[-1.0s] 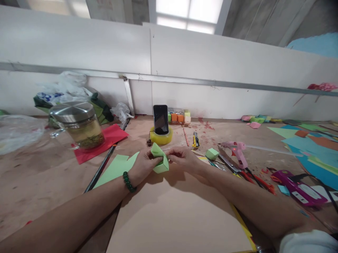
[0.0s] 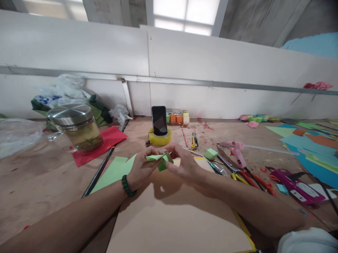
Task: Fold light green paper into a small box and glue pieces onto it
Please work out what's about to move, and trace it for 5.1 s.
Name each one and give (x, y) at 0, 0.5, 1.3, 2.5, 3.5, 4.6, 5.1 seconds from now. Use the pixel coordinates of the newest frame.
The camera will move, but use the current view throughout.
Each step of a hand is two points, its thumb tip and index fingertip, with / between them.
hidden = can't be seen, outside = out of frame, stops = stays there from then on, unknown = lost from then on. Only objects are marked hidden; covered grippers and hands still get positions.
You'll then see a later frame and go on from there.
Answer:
light green folded paper box: (160, 160) (159, 160) (165, 172) (161, 165) (165, 162) (165, 164) (165, 166)
left hand: (166, 158)/(159, 159) (165, 158)/(163, 155) (166, 166)/(171, 153) (165, 161)/(163, 164) (164, 161)/(159, 164) (165, 164)/(162, 165) (165, 165)/(171, 164)
right hand: (166, 163)/(163, 153) (166, 160)/(161, 158) (164, 159)/(169, 165) (169, 163)/(170, 165) (169, 160)/(170, 157) (172, 159)/(169, 158) (172, 160)/(170, 163)

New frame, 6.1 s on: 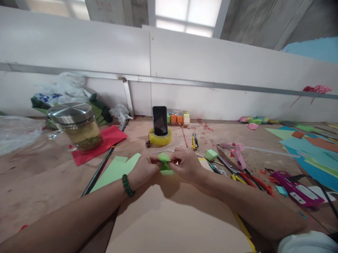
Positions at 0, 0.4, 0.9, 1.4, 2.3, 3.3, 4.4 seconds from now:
light green folded paper box: (166, 163) (169, 157) (169, 161) (169, 158) (168, 160) (169, 171) (165, 165)
left hand: (166, 165)/(170, 168) (169, 161)/(170, 148) (168, 167)/(170, 150) (164, 162)/(164, 154) (164, 160)/(163, 160) (166, 164)/(165, 170) (171, 170)/(172, 153)
right hand: (171, 162)/(171, 166) (172, 153)/(170, 156) (175, 160)/(169, 159) (173, 155)/(168, 154) (169, 156)/(165, 158) (165, 165)/(165, 165) (167, 160)/(164, 161)

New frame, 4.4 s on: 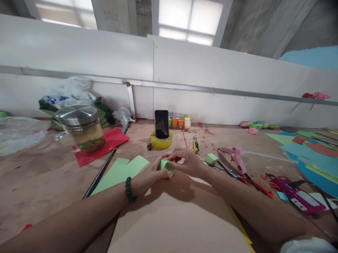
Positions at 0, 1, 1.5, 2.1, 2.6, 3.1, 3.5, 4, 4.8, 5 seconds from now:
left hand: (172, 173)/(173, 156) (172, 180)/(174, 151) (172, 180)/(173, 150) (173, 180)/(174, 153) (174, 179)/(175, 153) (173, 179)/(173, 150) (173, 172)/(173, 159) (165, 181)/(174, 167) (161, 183)/(178, 161) (162, 186)/(177, 163)
right hand: (168, 162)/(166, 163) (174, 166)/(169, 165) (175, 169)/(168, 168) (174, 168)/(170, 166) (176, 165)/(171, 166) (176, 164)/(175, 168) (174, 157)/(178, 164) (166, 176)/(169, 179) (167, 179)/(166, 183) (167, 179)/(166, 183)

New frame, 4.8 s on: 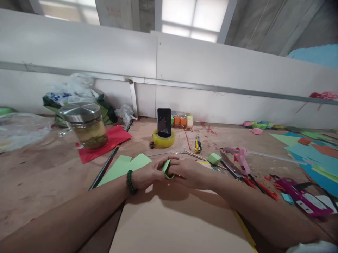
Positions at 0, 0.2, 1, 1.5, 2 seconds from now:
left hand: (164, 182)/(180, 160) (164, 184)/(180, 161) (166, 183)/(182, 159) (162, 183)/(180, 161) (164, 185)/(183, 168)
right hand: (170, 178)/(169, 181) (169, 178)/(168, 181) (171, 179)/(170, 182) (171, 178)/(168, 182) (174, 181)/(176, 186)

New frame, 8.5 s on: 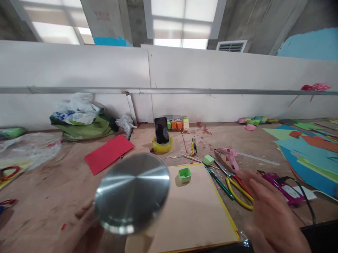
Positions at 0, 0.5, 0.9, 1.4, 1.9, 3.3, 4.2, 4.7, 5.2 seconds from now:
glass tea mug with steel lid: hidden (86, 152) (89, 153) (93, 154) stops
light green paper strip: hidden (136, 179) (136, 179) (136, 179) (141, 175) (175, 200) (173, 200) (175, 201) (176, 202)
right hand: (232, 224)/(243, 178) (227, 199)/(221, 195) (215, 198)/(212, 195) (216, 199)/(214, 196) (223, 198)/(219, 192) (193, 198)/(193, 203) (187, 195)/(182, 193) (204, 207)/(198, 208) (194, 203)/(187, 197)

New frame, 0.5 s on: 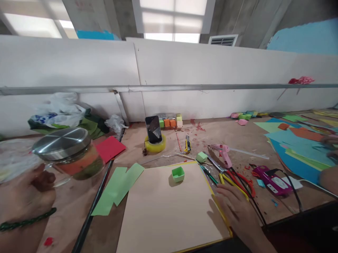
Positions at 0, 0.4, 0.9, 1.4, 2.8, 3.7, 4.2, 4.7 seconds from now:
glass tea mug with steel lid: (71, 157) (75, 158) (80, 159) stops
light green paper strip: (128, 183) (128, 183) (128, 183) (133, 179) (169, 202) (167, 201) (169, 203) (169, 204)
right hand: (220, 196)/(215, 192) (208, 197)/(206, 193) (210, 197)/(208, 194) (216, 196)/(212, 190) (187, 198)/(187, 202) (180, 195)/(176, 194) (198, 207)/(192, 207) (187, 204)/(180, 199)

